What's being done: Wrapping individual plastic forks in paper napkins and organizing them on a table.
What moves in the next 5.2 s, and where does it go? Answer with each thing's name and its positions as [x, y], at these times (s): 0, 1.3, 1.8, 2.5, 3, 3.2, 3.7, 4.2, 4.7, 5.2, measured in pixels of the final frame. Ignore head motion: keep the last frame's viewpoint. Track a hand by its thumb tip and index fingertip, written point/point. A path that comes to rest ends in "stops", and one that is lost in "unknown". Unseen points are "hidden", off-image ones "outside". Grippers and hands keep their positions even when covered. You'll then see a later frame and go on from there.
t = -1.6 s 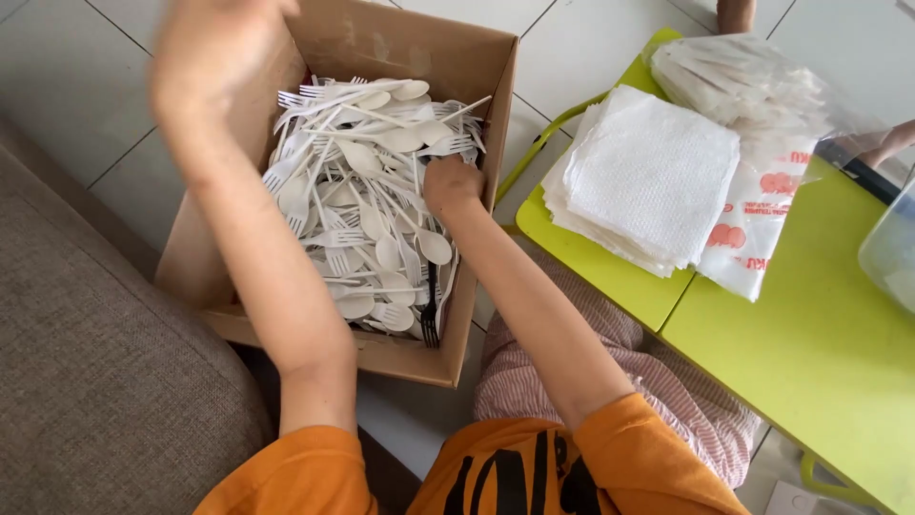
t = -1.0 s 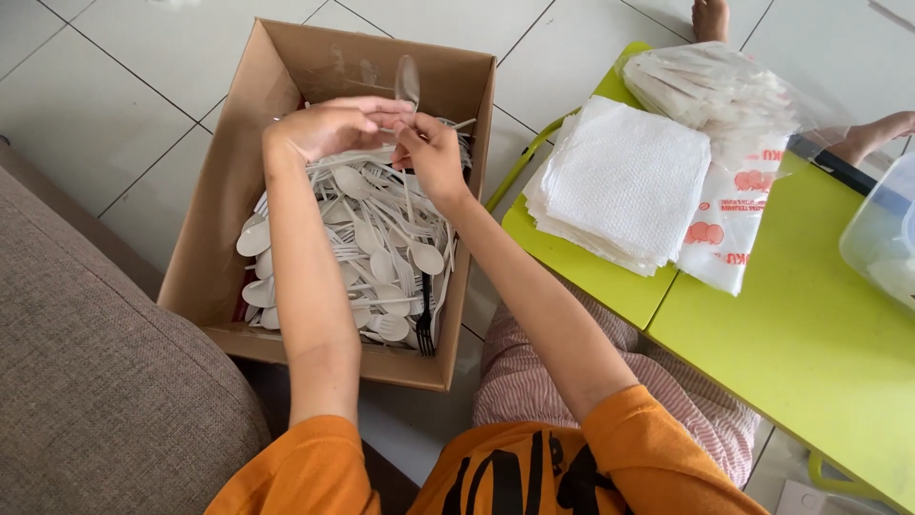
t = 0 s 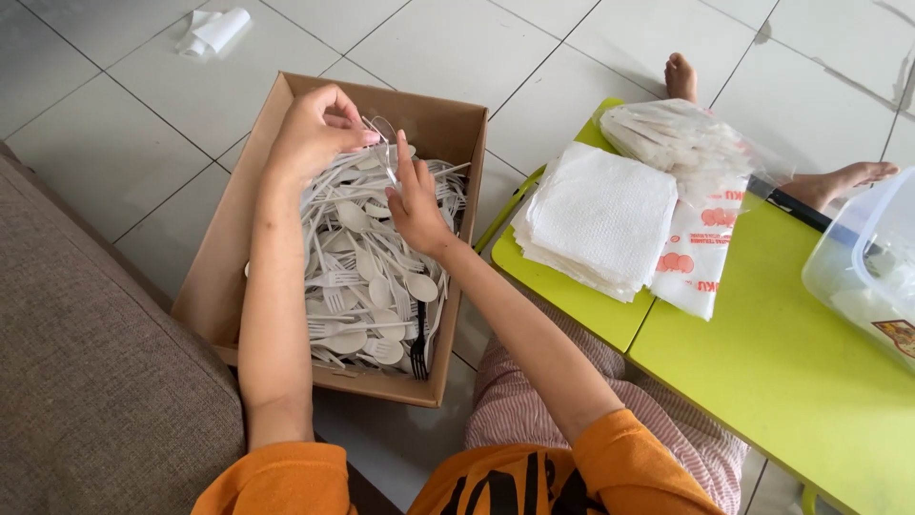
clear plastic fork and spoon: [387, 154] [461, 204] [762, 231] [831, 284] outside outside outside outside [766, 332] [732, 332]
white paper napkin: hidden hidden hidden hidden [869, 267] outside [757, 370] [793, 376] stops
left hand: [372, 141]/[359, 122] [425, 99]/[459, 100] [610, 272]/[613, 232] [600, 255]/[600, 251] [905, 252]/[888, 252] outside [782, 313]/[770, 314] [696, 276]/[709, 250] [602, 280]/[606, 269] [609, 277]/[610, 269]
right hand: [391, 190]/[401, 131] [458, 240]/[449, 255] [707, 281]/[682, 282] [763, 321]/[736, 321] [890, 395]/[877, 391] outside outside [844, 428]/[821, 423] [728, 354]/[717, 347] [691, 354]/[678, 351]

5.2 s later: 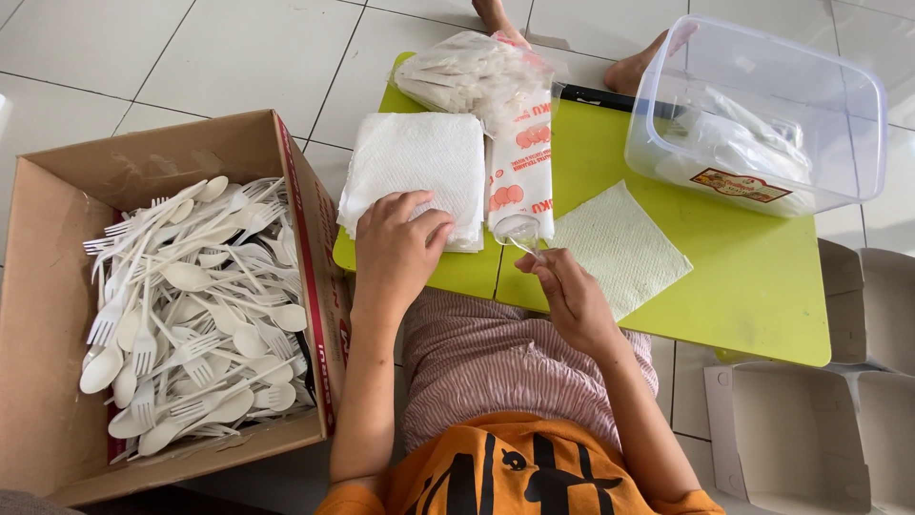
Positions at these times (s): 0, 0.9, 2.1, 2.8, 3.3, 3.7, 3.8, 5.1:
clear plastic fork and spoon: [523, 243] [804, 222] [735, 221] [745, 243] stops
white paper napkin: [623, 250] [623, 250] [580, 219] [586, 235] [593, 244] [612, 227] [610, 239] hidden
white paper napkin: hidden [628, 285] [633, 271] [616, 297] [622, 290] [607, 293] [611, 299] [658, 272]
left hand: [448, 229]/[449, 221] [591, 213]/[599, 214] [615, 200]/[632, 164] [603, 236]/[613, 215] [633, 216]/[631, 225] [616, 255]/[621, 253] [615, 265]/[622, 263] [605, 263]/[612, 245]
right hand: [540, 270]/[532, 272] [728, 295]/[690, 278] [732, 258]/[731, 230] [622, 261]/[634, 231] [632, 258]/[635, 243] [637, 254]/[652, 242] [639, 259]/[652, 233] [717, 240]/[733, 230]

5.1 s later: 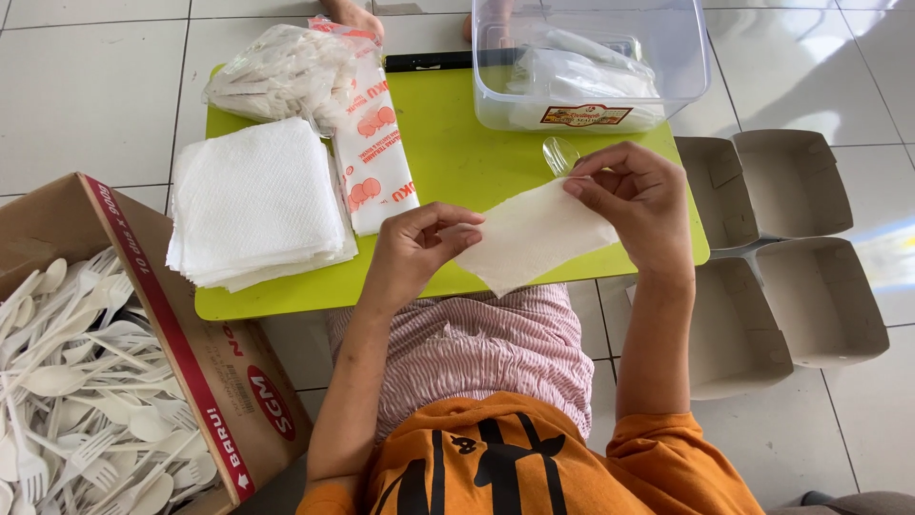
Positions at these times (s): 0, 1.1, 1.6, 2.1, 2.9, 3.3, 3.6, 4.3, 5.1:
clear plastic fork and spoon: [563, 157] [563, 157] [587, 165] [604, 179] [522, 247] [519, 235] [526, 232] [521, 233] [518, 229]
white paper napkin: [532, 233] [492, 214] [493, 215] [504, 208] [498, 199] stops
left hand: [475, 240]/[476, 221] [490, 258]/[479, 222] [500, 265]/[481, 229] [506, 259]/[494, 211] [492, 258]/[499, 250] [481, 257]/[487, 250] [481, 254]/[494, 249] [475, 256]/[483, 253] [472, 250]/[477, 249]
right hand: [573, 188]/[585, 175] [545, 177]/[551, 174] [592, 204]/[606, 173] [619, 218]/[621, 197] [532, 266]/[524, 251] [541, 252]/[531, 241] [541, 249]/[537, 236] [551, 244]/[545, 232] [565, 242]/[547, 236]

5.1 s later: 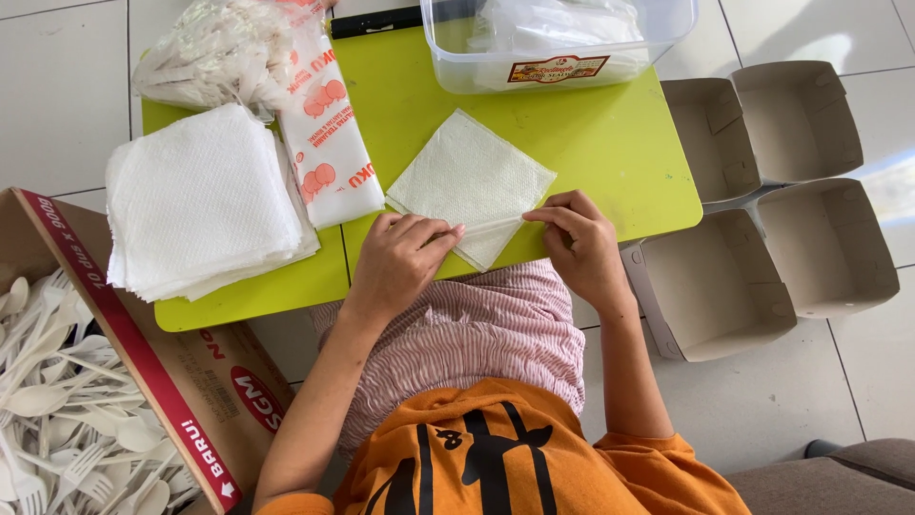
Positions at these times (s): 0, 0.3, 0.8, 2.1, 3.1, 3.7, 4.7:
left hand: [450, 238]/[455, 237] [449, 237]/[454, 233] [446, 234]/[451, 233] [426, 236]/[451, 230] [428, 231]/[440, 221] [428, 231]/[444, 226] [420, 251]/[428, 230]
right hand: [549, 225]/[529, 219] [548, 228]/[527, 219] [543, 231]/[526, 219] [508, 254]/[487, 206] [481, 228]/[475, 212] [477, 197]/[472, 183] [493, 229]/[484, 217]

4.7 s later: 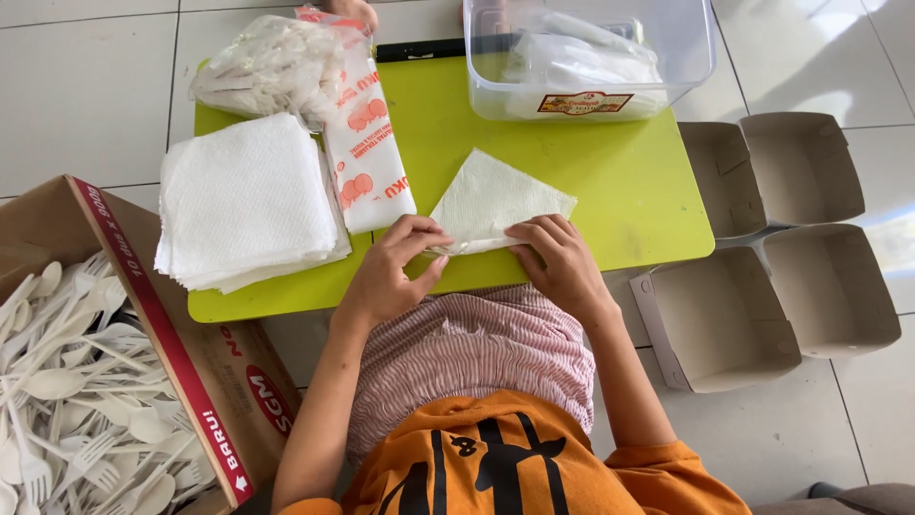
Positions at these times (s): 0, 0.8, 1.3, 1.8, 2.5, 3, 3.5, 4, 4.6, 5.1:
white paper napkin: [493, 206] [490, 217] [482, 208] [481, 215] [478, 211] [483, 211] [483, 227] [480, 229] stops
right hand: [514, 249]/[506, 237] [530, 240]/[515, 231] [530, 235]/[513, 230] [532, 242]/[515, 239] [525, 242]/[509, 237] [533, 236]/[519, 233] [524, 249]/[509, 245] stops

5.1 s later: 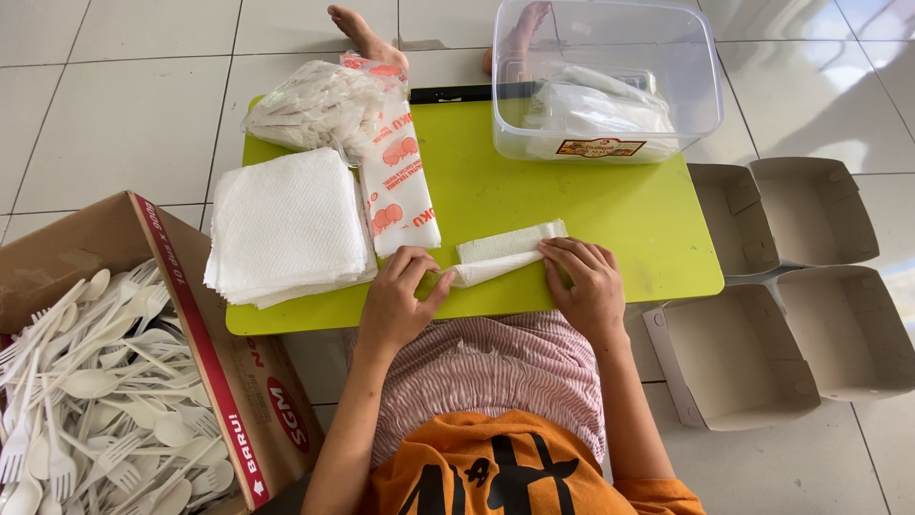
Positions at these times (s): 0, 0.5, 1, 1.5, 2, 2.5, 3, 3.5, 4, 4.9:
white paper napkin: [502, 253] [503, 257] [505, 257] [499, 266] [496, 263] [496, 259] [492, 255] [494, 257] [494, 260] [504, 275]
left hand: [451, 278]/[439, 272] [459, 291]/[455, 258] [458, 285]/[449, 270] [449, 275]/[443, 265] [453, 289]/[450, 272] [452, 275]/[445, 265] [455, 282]/[450, 262] [450, 280]/[449, 261] [449, 275]/[451, 262] [456, 322]/[465, 311]
right hand: [547, 261]/[539, 249] [546, 260]/[539, 244] [549, 262]/[543, 243] [549, 261]/[541, 247] [551, 261]/[543, 243] [550, 260]/[543, 244] [551, 263]/[543, 237] [550, 263]/[542, 236] [549, 262]/[540, 230] [546, 260]/[535, 226]

